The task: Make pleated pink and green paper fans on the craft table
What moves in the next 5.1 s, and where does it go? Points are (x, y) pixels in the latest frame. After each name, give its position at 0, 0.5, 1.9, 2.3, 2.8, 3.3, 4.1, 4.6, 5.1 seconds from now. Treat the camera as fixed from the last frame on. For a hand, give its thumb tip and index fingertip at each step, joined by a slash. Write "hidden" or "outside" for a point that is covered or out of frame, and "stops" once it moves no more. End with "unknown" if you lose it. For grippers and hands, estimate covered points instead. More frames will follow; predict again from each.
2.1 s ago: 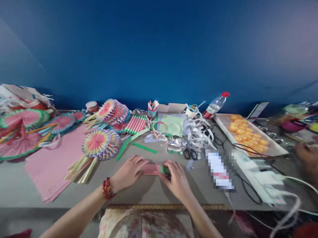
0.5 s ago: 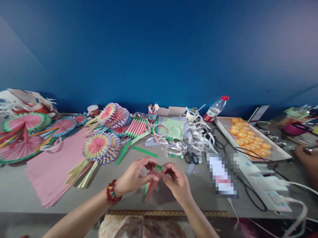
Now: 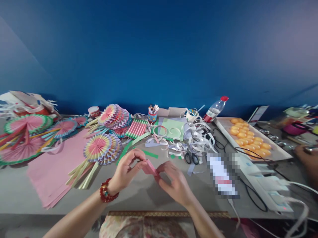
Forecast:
pleated pink paper with green edges: (151, 168) (151, 169) (151, 177) stops
left hand: (143, 161)/(143, 161) (140, 169)/(143, 171) (140, 173)/(140, 178) (140, 171)/(140, 174) stops
right hand: (160, 176)/(158, 177) (166, 174)/(158, 171) (164, 175)/(163, 177) stops

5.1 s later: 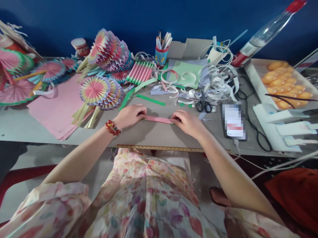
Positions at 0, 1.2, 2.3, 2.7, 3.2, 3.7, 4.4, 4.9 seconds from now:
left hand: (147, 115)/(145, 117) (144, 116)/(154, 113) (147, 116)/(147, 118) (147, 117)/(149, 118) (153, 124)/(152, 118) (151, 119)/(153, 119) (149, 122)/(150, 123) (146, 124)/(147, 125)
right hand: (172, 119)/(172, 121) (172, 121)/(165, 121) (175, 121)/(171, 121) (173, 122)/(172, 121) (174, 124)/(174, 123) (171, 123)/(171, 120) (171, 123)/(168, 127) (174, 129)/(171, 131)

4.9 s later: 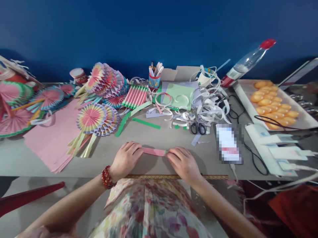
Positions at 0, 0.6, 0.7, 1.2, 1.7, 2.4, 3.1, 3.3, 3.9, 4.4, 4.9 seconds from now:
left hand: (142, 152)/(143, 152) (142, 148)/(143, 151) (141, 148)/(142, 150) (141, 147)/(140, 149) (141, 147)/(140, 148) (138, 146)/(139, 147) (136, 146)/(139, 145) (134, 146)/(140, 145) (136, 149)/(143, 139) (153, 178)/(156, 148) (154, 182)/(158, 151)
right hand: (169, 156)/(167, 158) (168, 152)/(168, 155) (168, 152)/(168, 155) (168, 152)/(169, 154) (168, 151)/(169, 154) (169, 151)/(170, 153) (171, 151)/(168, 152) (171, 151)/(167, 152) (173, 154)/(159, 151) (170, 154)/(158, 150) (169, 159)/(161, 150)

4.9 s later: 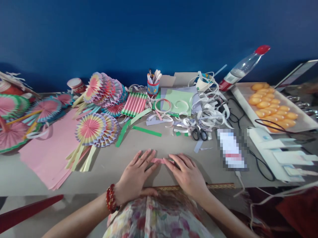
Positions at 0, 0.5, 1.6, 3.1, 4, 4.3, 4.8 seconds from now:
pleated pink paper with green edges: (156, 161) (157, 159) (155, 158) (157, 154) (168, 155) (167, 154) (172, 159)
left hand: (158, 195)/(160, 161) (158, 194)/(161, 161) (146, 186)/(145, 156) (147, 157)/(153, 145) (166, 158)/(164, 162) (164, 157)/(159, 163) (166, 163)/(167, 169)
right hand: (173, 168)/(164, 159) (165, 177)/(163, 157) (172, 177)/(168, 159) (173, 156)/(166, 146) (167, 156)/(171, 153) (166, 164)/(169, 156) (176, 168)/(174, 159)

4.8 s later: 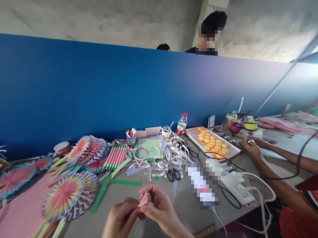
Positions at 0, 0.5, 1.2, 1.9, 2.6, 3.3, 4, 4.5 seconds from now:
pleated pink paper with green edges: (144, 201) (146, 200) (148, 195) (149, 193) (147, 194) (145, 192) (140, 193) (139, 193)
left hand: (141, 209)/(143, 217) (140, 211)/(143, 213) (140, 205)/(142, 202) (135, 202)/(135, 212) (134, 206)/(134, 215) (135, 208)/(140, 210) (134, 200)/(137, 199) (129, 198)/(132, 197)
right hand: (143, 205)/(144, 200) (147, 207)/(147, 196) (151, 192)/(151, 190) (157, 184)/(156, 186) (160, 179)/(159, 182) (149, 188)/(148, 187) (144, 194)/(143, 193) (145, 192)/(144, 192)

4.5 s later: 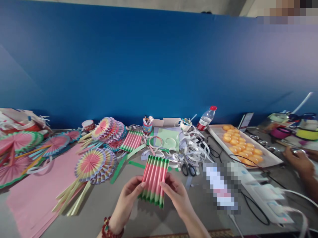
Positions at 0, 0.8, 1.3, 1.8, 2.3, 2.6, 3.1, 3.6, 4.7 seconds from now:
pleated pink paper with green edges: (155, 180) (155, 182) (154, 183) (155, 179) (153, 179) (153, 179) (154, 177) (157, 175) (159, 174)
left hand: (144, 182)/(146, 181) (142, 180)/(144, 179) (140, 179)/(141, 179) (141, 179)/(142, 180) (139, 177)/(141, 177) (140, 179)/(143, 172) (143, 182)/(145, 171) (144, 184)/(147, 176) (145, 185)/(147, 178)
right hand: (161, 182)/(159, 181) (166, 181)/(161, 180) (167, 182)/(162, 181) (168, 177)/(164, 178) (167, 176)/(164, 176) (166, 175)/(163, 174) (157, 184)/(158, 171) (159, 180)/(161, 172) (164, 178)/(164, 169)

